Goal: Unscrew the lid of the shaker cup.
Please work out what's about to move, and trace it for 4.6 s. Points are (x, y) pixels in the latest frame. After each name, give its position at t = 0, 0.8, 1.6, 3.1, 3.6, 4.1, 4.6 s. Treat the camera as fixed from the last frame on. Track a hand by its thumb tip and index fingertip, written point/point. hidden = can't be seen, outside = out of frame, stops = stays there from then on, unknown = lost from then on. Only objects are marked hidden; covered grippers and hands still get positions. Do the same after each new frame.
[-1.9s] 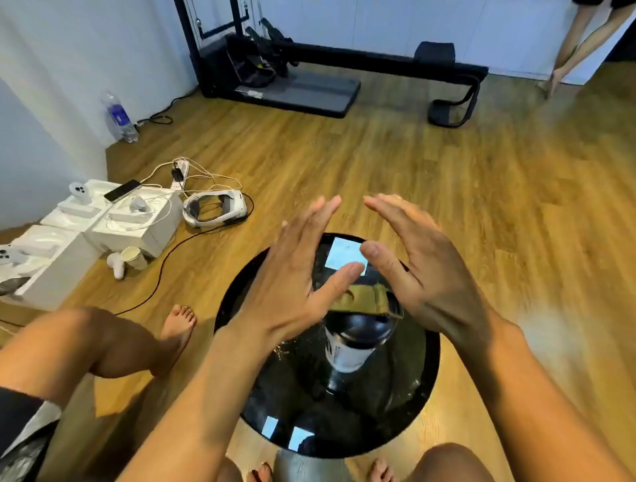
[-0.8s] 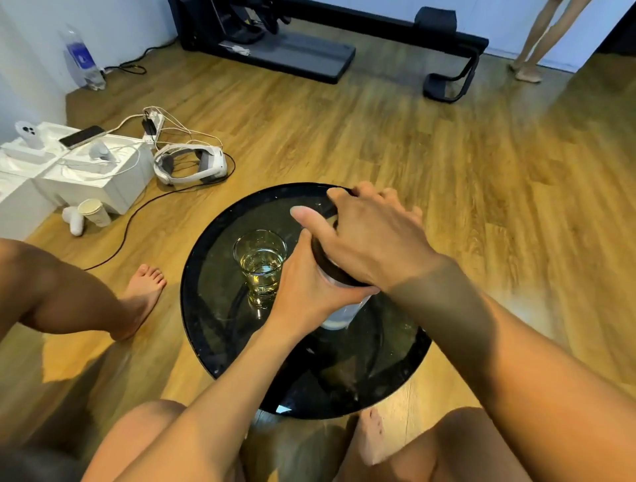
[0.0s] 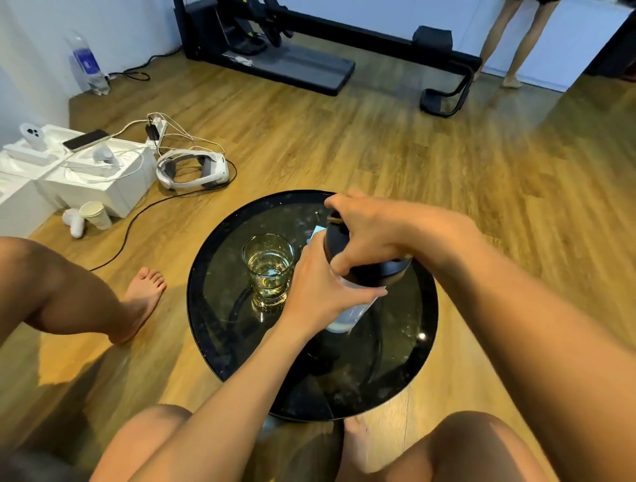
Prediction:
right hand: (316, 256)/(339, 202) (314, 233)/(339, 212) (313, 255)/(329, 203) (314, 255)/(313, 221) (316, 231)/(335, 211) (323, 257)/(342, 191) (321, 260)/(326, 225)

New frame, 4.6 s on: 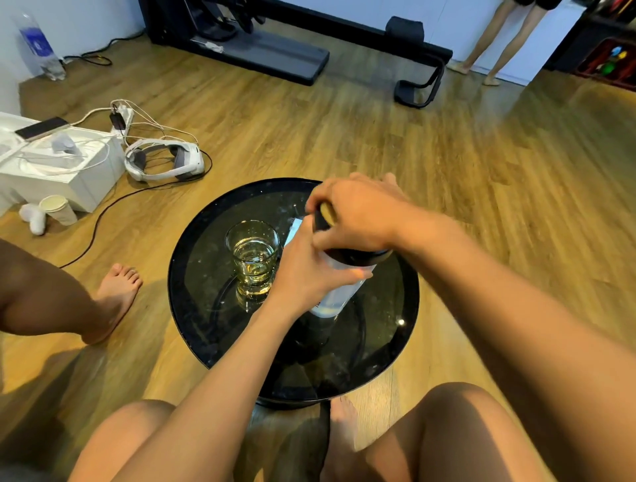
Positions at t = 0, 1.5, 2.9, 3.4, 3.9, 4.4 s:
right hand: (308, 240)/(312, 207) (314, 226)/(317, 196) (306, 227)/(317, 181) (316, 230)/(342, 193) (335, 219)/(364, 201) (349, 226)/(336, 193)

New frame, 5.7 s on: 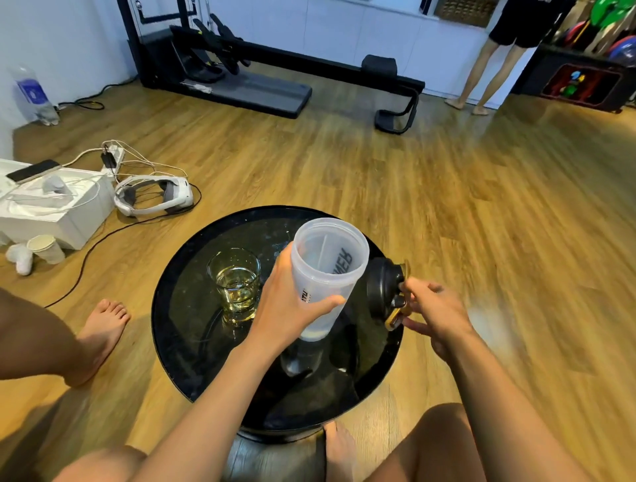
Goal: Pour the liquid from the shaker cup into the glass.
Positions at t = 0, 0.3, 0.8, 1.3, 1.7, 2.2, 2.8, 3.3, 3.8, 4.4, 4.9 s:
translucent plastic shaker cup: (323, 285) (323, 282) (315, 270) (284, 289) (296, 296) stops
black shaker lid with gold flip cap: (386, 290) (367, 319) (360, 332) stops
left hand: (344, 300)/(303, 241) (338, 309)/(302, 255) (334, 295)/(290, 253) (296, 282)/(277, 264) (302, 275)/(287, 263) (303, 275)/(291, 268) (305, 275)/(290, 269) (303, 274)/(288, 270) stops
right hand: (401, 288)/(401, 290) (362, 314)/(374, 312) (294, 309)/(326, 234) (262, 322)/(287, 241) (277, 322)/(295, 255) (287, 325)/(303, 248) (287, 326)/(301, 248) stops

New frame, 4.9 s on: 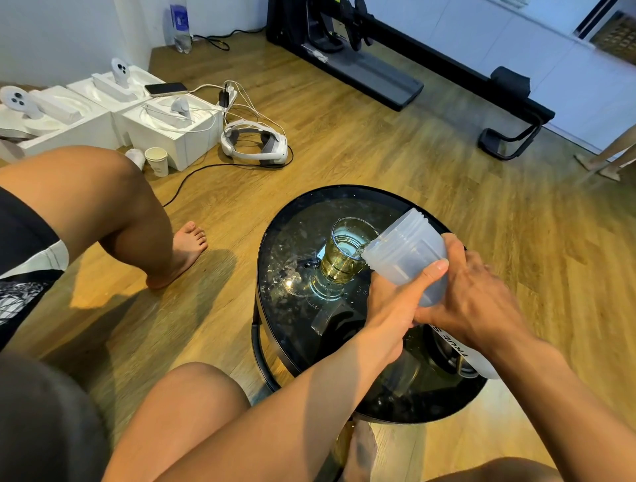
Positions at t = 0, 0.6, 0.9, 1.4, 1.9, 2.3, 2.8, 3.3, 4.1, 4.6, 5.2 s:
left hand: (448, 268)/(417, 257) (447, 268)/(419, 256) (447, 268)/(425, 257) (447, 266)/(423, 255) (448, 266)/(426, 255) stops

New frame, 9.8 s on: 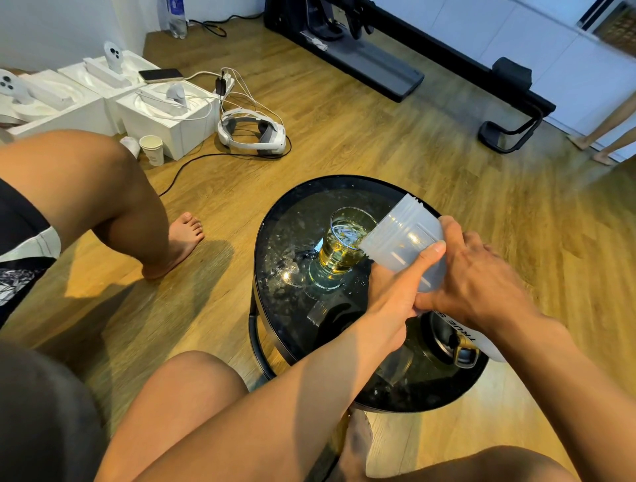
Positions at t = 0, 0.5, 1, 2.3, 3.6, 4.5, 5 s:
translucent plastic shaker cup: (429, 272) (430, 271) (430, 272) (430, 271) (430, 270) (441, 263) (429, 272)
left hand: (443, 251)/(425, 245) (443, 248)/(427, 244) (443, 250)/(428, 245) (442, 248)/(423, 243) (442, 247)/(425, 244) (456, 258)/(412, 228) (444, 302)/(410, 228)
right hand: (411, 306)/(440, 226) (410, 306)/(439, 228) (409, 304)/(439, 226) (409, 304)/(439, 224) (409, 303)/(439, 222) (416, 281)/(452, 216) (412, 306)/(455, 254)

